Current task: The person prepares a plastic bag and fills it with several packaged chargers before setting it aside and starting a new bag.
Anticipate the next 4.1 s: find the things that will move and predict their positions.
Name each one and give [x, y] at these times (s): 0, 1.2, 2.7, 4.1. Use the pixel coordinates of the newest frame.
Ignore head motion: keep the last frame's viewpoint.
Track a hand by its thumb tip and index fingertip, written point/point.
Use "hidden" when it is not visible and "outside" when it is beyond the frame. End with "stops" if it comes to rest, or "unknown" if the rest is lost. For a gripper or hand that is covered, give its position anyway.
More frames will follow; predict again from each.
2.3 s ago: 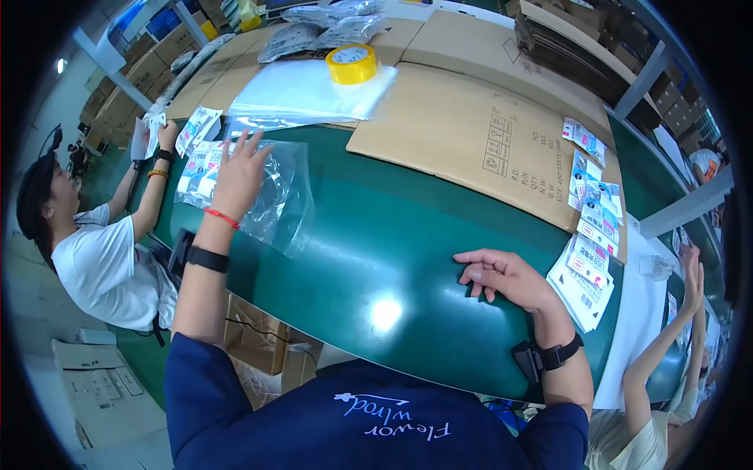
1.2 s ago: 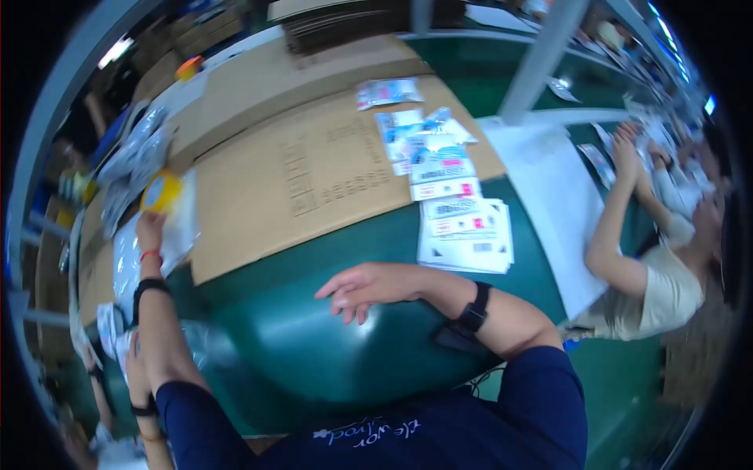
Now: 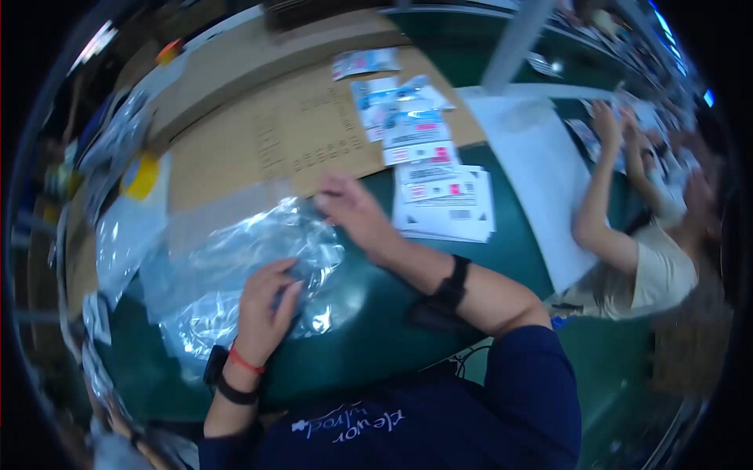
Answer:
clear plastic bag: [253, 270] [254, 292] [266, 316] [247, 324]
clear plastic bag: [235, 282] [239, 308] [258, 326] [247, 343]
clear plastic bag: [206, 258] [176, 307] [185, 317] [198, 303]
left hand: [297, 289]/[292, 282] [216, 272]/[213, 269] [213, 271]/[185, 261] [297, 271]/[274, 239]
right hand: [321, 201]/[322, 174] [320, 265]/[292, 235] unknown

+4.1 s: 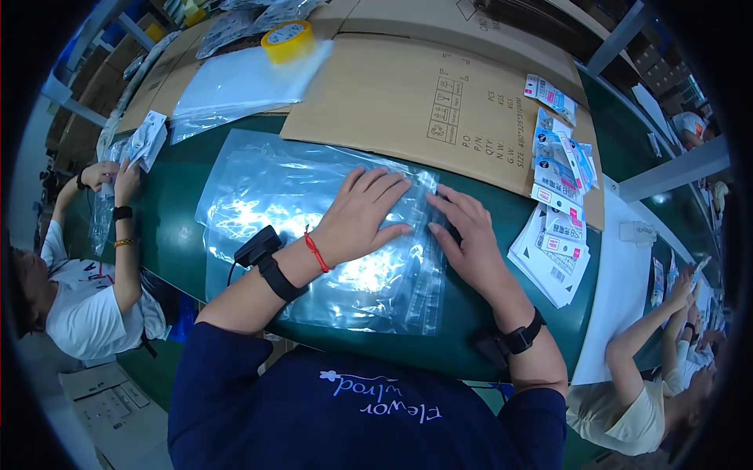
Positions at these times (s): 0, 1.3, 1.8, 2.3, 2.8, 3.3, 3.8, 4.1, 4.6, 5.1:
bunch of packaged USB chargers: hidden [569, 143] [408, 185] [379, 158] [430, 182] [413, 183] [390, 209] [392, 207] stops
packaged USB charger: hidden hidden hidden hidden [550, 187] [550, 187] [550, 187] [550, 187] [480, 166] [491, 144]
left hand: [408, 228]/[407, 186] [409, 238]/[419, 197] [412, 229]/[389, 159] [344, 171]/[362, 155] [396, 196]/[416, 189] [402, 204]/[396, 166] [376, 183]/[394, 166] [380, 185]/[384, 163] [385, 189]/[387, 164] unknown

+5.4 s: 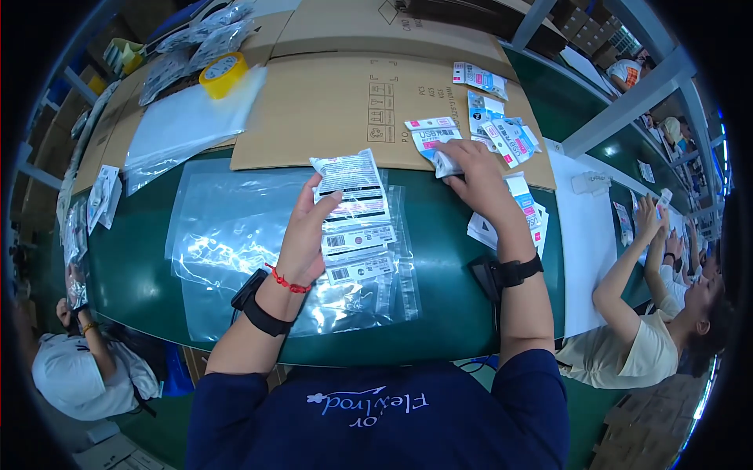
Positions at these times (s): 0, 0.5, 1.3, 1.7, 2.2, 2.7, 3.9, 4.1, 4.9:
clear plastic bag: [294, 258] [294, 258] [294, 258] [294, 258] [289, 252] [281, 250] [309, 294] [329, 305] [324, 310]
bunch of packaged USB chargers: [355, 214] [344, 215] [436, 161] [475, 191] [453, 212] [403, 262] [390, 261] [373, 242] hidden
packaged USB charger: [438, 143] [355, 189] [439, 170] [478, 196] [453, 218] [398, 259] [386, 258] hidden hidden
left hand: [340, 195]/[335, 171] [318, 182]/[330, 155] [353, 216]/[331, 160] [331, 251]/[317, 206] [342, 217]/[328, 215] [357, 235]/[352, 232] [394, 274]/[391, 271] [398, 284]/[395, 279] [405, 292]/[398, 282]
right hand: [451, 180]/[441, 145] [390, 257]/[357, 214] [460, 149]/[452, 135] [497, 176]/[484, 162] [465, 195]/[454, 178] [399, 248]/[393, 232] [389, 259]/[379, 230] [393, 253]/[381, 226] [380, 266]/[369, 236]

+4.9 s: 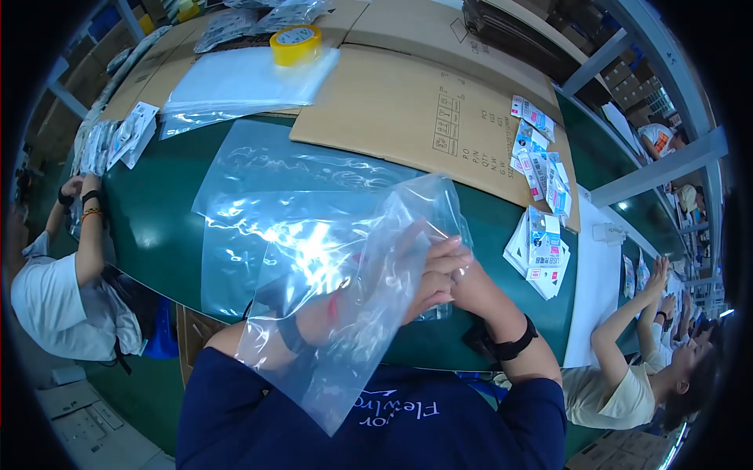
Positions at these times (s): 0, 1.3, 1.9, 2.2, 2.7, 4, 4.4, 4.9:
clear plastic bag: [353, 300] [355, 220] [338, 194] [357, 197] [401, 173] [401, 152] [409, 152] [418, 208]
bunch of packaged USB chargers: hidden [440, 225] [445, 196] [447, 191] [428, 176] [407, 152] [404, 156] [391, 144]
packaged USB charger: hidden [441, 218] [444, 191] [446, 186] [431, 168] [409, 146] [406, 153] [392, 142]
left hand: [446, 297]/[441, 286] [430, 265]/[424, 266] [425, 270]/[418, 270] [420, 255]/[413, 255] [431, 278]/[423, 274] [437, 238]/[437, 216] [440, 255]/[454, 239] [460, 355]/[486, 345]
right hand: [420, 269]/[415, 238] [443, 198]/[426, 196] [456, 171]/[447, 161] [454, 170]/[447, 161] [454, 161]/[446, 151] [421, 159]/[437, 136] [423, 152]/[435, 129] [413, 139]/[424, 119]

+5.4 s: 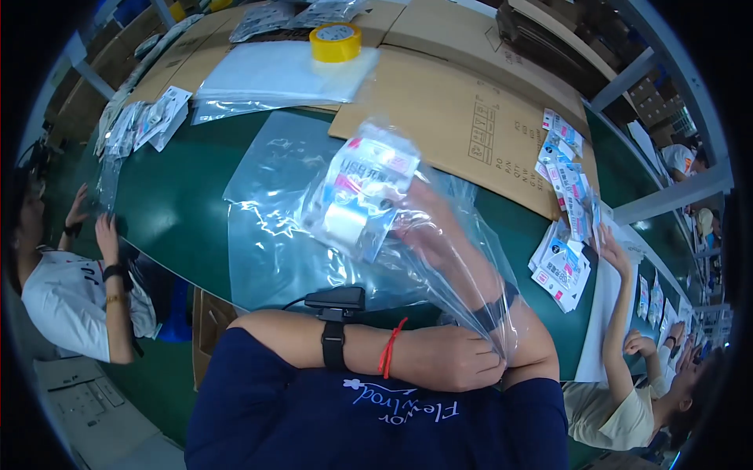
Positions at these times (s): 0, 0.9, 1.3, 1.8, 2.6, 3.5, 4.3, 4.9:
clear plastic bag: [400, 241] [417, 239] [422, 246] [422, 246] [422, 246] [422, 246] [414, 240] [423, 248]
bunch of packaged USB chargers: [359, 194] [333, 195] stops
packaged USB charger: [361, 192] [333, 193] stops
packaged USB charger: hidden [570, 203] [574, 197] [564, 204] [456, 225] [507, 255] [572, 256] [491, 326]
packaged USB charger: hidden [588, 221] [588, 221] [588, 221] [600, 209] [508, 217] [558, 241] [466, 326]
left hand: [479, 370]/[500, 359] [374, 234]/[377, 188] [443, 292]/[464, 250] [496, 253]/[500, 199] [428, 218]/[437, 207] [486, 241]/[485, 217] [476, 295]/[467, 281] [467, 287]/[466, 280]
right hand: [390, 189]/[384, 171] [507, 280]/[497, 268] [568, 230]/[575, 215] [552, 243]/[559, 208] [582, 213]/[605, 218] [521, 236]/[519, 194] [582, 238]/[577, 222] [473, 290]/[466, 268]

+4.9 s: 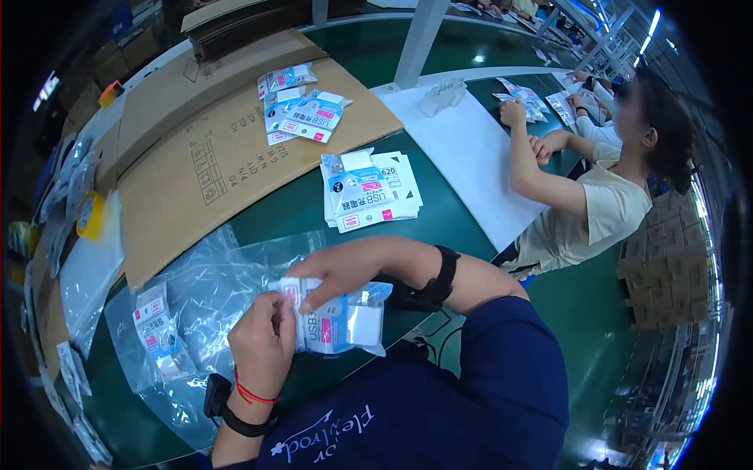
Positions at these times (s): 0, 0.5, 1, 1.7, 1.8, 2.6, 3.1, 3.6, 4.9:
clear plastic bag: [224, 317] [223, 321] [207, 330] [210, 326] [210, 326] [209, 319] [197, 311] stops
packaged USB charger: [333, 317] [264, 303] [232, 337] [176, 328] [170, 328] [140, 315] [128, 330] stops
packaged USB charger: [338, 322] [273, 302] [247, 316] [201, 312] [195, 310] hidden hidden hidden hidden
packaged USB charger: [311, 116] [311, 116] [311, 116] [311, 116] [311, 116] [311, 116] [311, 116] [255, 148] [205, 251]
packaged USB charger: [281, 117] [281, 117] [281, 117] [281, 117] [281, 117] [281, 117] [281, 117] [281, 117] [262, 153]
left hand: [289, 304]/[282, 301] [296, 320]/[289, 316] [327, 333]/[320, 320] [343, 349]/[332, 344] [343, 348]/[333, 343] [198, 321]/[168, 294] [229, 332]/[202, 296] [295, 306]/[278, 264] [195, 271]/[206, 251]
right hand: [301, 297]/[287, 282] [251, 297]/[234, 278] [237, 307]/[229, 284] [207, 300]/[209, 304] [198, 296]/[204, 303] [236, 314]/[219, 305] [295, 186]/[293, 183] [269, 142]/[261, 124] [281, 176]/[262, 150]

